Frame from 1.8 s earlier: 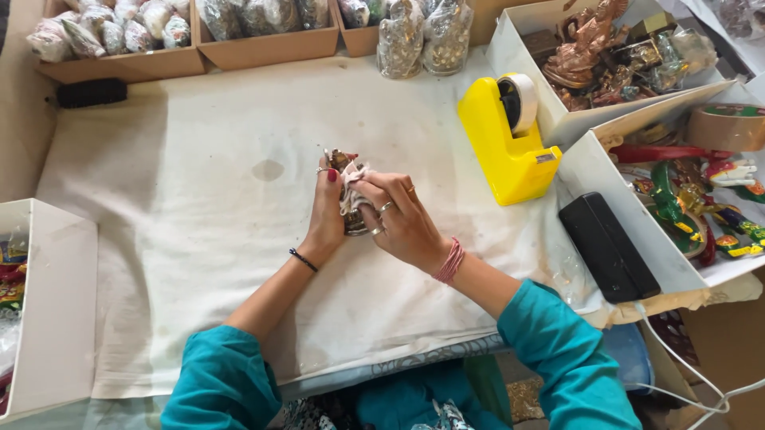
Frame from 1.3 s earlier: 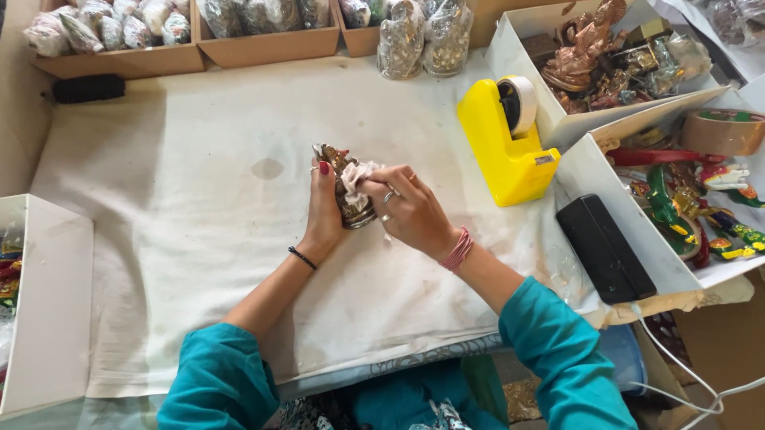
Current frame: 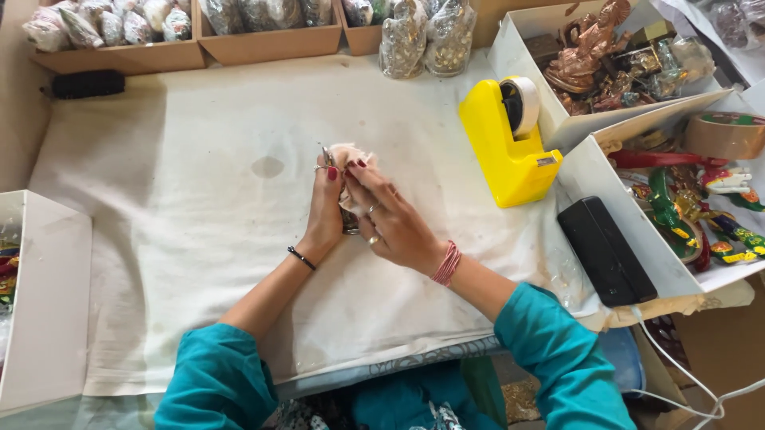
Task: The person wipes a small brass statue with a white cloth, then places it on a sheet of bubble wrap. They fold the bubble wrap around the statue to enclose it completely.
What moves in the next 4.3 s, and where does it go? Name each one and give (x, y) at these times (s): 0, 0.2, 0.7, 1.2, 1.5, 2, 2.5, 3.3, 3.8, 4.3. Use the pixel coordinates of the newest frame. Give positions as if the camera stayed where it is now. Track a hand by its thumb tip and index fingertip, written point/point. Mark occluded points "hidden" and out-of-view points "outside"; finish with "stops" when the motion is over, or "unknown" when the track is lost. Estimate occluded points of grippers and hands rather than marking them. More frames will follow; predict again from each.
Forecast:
small brass statue: (345, 199) (352, 202) (359, 207) (365, 205) (358, 193) (342, 187) (335, 177) (341, 181) (344, 182) (326, 170)
white wiping cloth: (348, 161) (349, 145) (362, 158) (377, 168) (373, 167) (366, 166) (382, 173) (384, 155) (358, 147) (359, 182)
left hand: (333, 169)/(349, 152) (354, 181)/(356, 154) (360, 186)/(355, 157) (390, 213)/(370, 168) (372, 189)/(352, 139) (341, 169)/(345, 163) (320, 155)/(334, 140) (354, 177)/(347, 166) (349, 179)/(351, 169) (331, 164)/(329, 161)
right hand: (368, 211)/(351, 175) (366, 217)/(356, 174) (384, 208)/(361, 176) (384, 161)/(376, 158) (383, 164)/(387, 153) (372, 182)/(370, 171) (386, 177)/(383, 171) (404, 163)/(396, 147) (380, 172)/(363, 154) (366, 205)/(360, 195)

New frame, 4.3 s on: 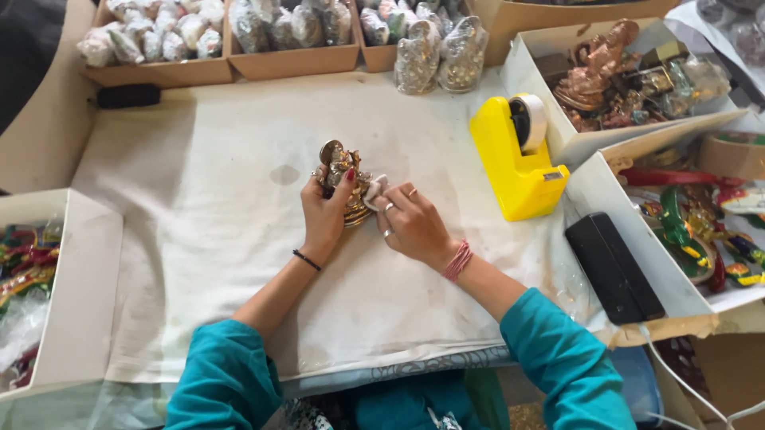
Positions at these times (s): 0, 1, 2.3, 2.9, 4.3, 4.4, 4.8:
white wiping cloth: (375, 191) (441, 143) (445, 151) stops
left hand: (350, 175)/(348, 171) (361, 200)/(359, 160) outside outside outside outside outside
right hand: (382, 213)/(376, 204) (434, 184)/(432, 170) (463, 184)/(456, 178) (469, 183)/(460, 177) (465, 180)/(458, 175) stops

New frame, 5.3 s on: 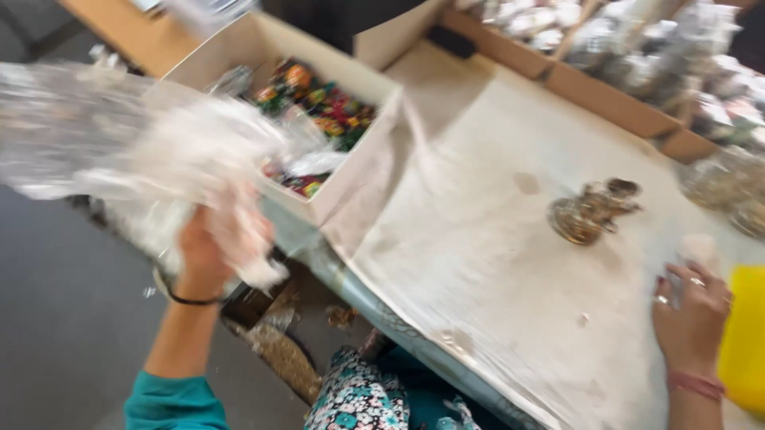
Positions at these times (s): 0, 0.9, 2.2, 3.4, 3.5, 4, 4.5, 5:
clear bubble wrap sheet: (155, 143) (591, 267) (613, 279) (549, 160) (549, 169) (573, 260) (591, 242) (588, 260)
left hand: (206, 203)/(236, 189) (563, 218)/(549, 241) (597, 246)/(602, 240) (498, 105)/(503, 103) (494, 109)/(499, 113) (572, 195)/(597, 231) (548, 144)/(555, 180) (546, 165)/(563, 185)
right hand: (668, 289)/(673, 284) (661, 276)/(639, 272) (678, 266)/(646, 274) (621, 285)/(610, 274) (619, 288)/(598, 267) (628, 282)/(605, 254) (698, 281)/(696, 271) (721, 289)/(710, 277)

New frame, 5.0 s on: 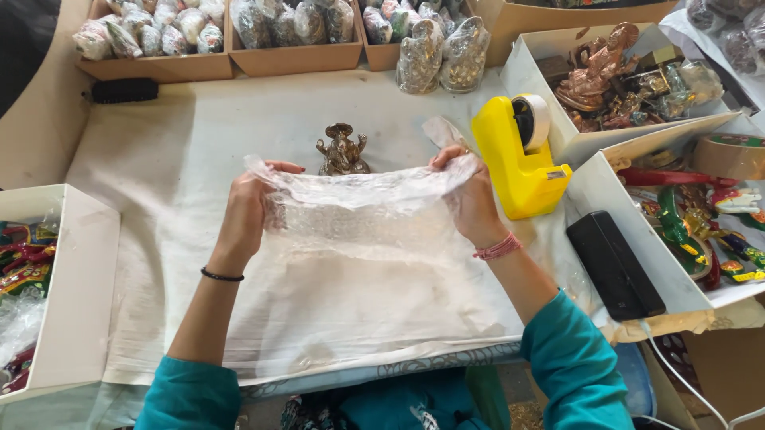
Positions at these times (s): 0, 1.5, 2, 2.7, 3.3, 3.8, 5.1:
clear bubble wrap sheet: (361, 213) (363, 241) (375, 242) (362, 242) (386, 244) (387, 251) (373, 256)
left hand: (263, 170)/(296, 171) (295, 211)/(284, 208) (348, 260)/(333, 189) (367, 266)/(325, 182) (363, 268)/(328, 185) (362, 263)/(353, 210) (332, 213)/(323, 185)
right hand: (450, 162)/(439, 158) (381, 295)/(379, 214) (408, 264)/(399, 202) (355, 189)/(343, 182) (584, 281)/(573, 273) (375, 201)/(378, 193) (356, 210)/(356, 203)

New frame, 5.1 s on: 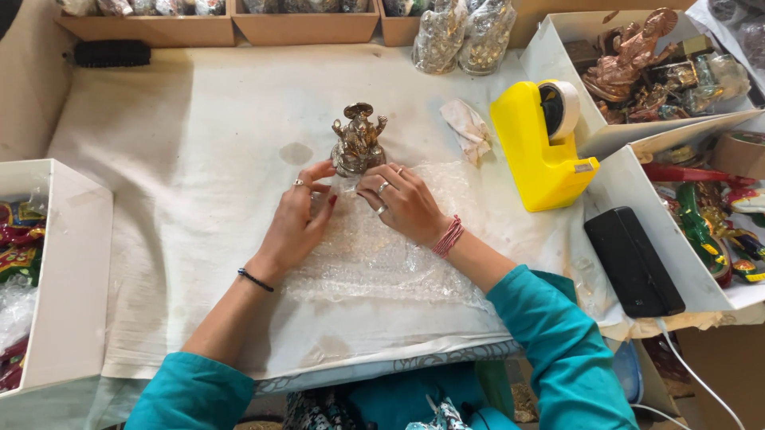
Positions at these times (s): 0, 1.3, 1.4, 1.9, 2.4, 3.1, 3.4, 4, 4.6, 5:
clear bubble wrap sheet: (380, 242) (350, 255) (351, 256) (382, 260) (392, 260) (372, 253) (404, 208) (424, 188) (427, 189) (419, 200)
left hand: (338, 196)/(330, 166) (316, 187)/(315, 185) (314, 191)/(310, 188) (380, 244)/(370, 228) (386, 253)/(378, 233) (348, 224)/(344, 193) (344, 218)/(342, 193) (357, 248)/(359, 224) (350, 246)/(359, 240) (349, 271)/(336, 280)
right hand: (363, 194)/(364, 187) (340, 317)/(331, 315) (383, 304)/(364, 300) (591, 275)/(604, 279) (579, 280)/(599, 258) (393, 231)/(375, 186) (441, 191)/(437, 152) (392, 233)/(383, 201) (391, 228)/(369, 202) (393, 255)/(369, 208)

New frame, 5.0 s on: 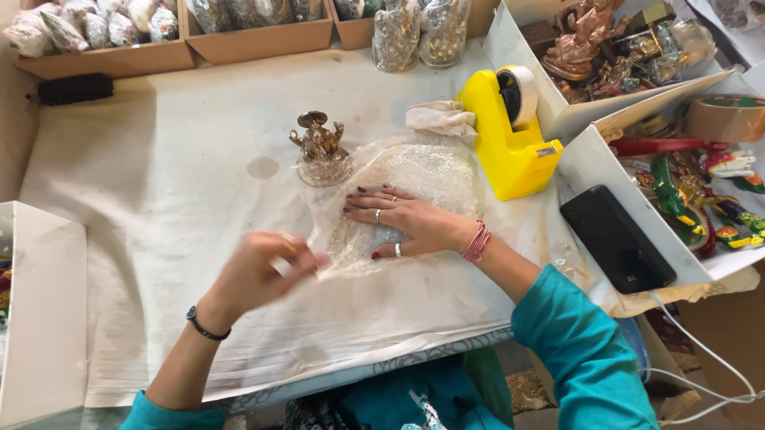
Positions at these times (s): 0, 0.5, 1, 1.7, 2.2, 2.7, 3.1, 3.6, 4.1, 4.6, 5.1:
clear bubble wrap sheet: (394, 201) (392, 213) (388, 209) (386, 209) (339, 221) (387, 312) (364, 302) (354, 292) (348, 281) (353, 296) (351, 301)
left hand: (328, 279)/(317, 289) (330, 253)/(304, 244) (314, 231)/(303, 215) (300, 205)/(300, 208) (353, 260)/(344, 251) (361, 263)/(395, 230) (366, 254)/(367, 217) (321, 233)/(331, 223) (323, 245)/(332, 202) (350, 251)/(327, 237) (351, 248)/(338, 242)
right hand: (374, 258)/(345, 213) (379, 261)/(340, 237) (375, 269)/(338, 256) (370, 281)/(347, 270) (365, 255)/(373, 223) (411, 243)/(423, 236) (386, 235)/(394, 225) (375, 235)/(374, 216) (394, 231)/(402, 218) (380, 242)/(396, 219) (365, 242)/(371, 230)

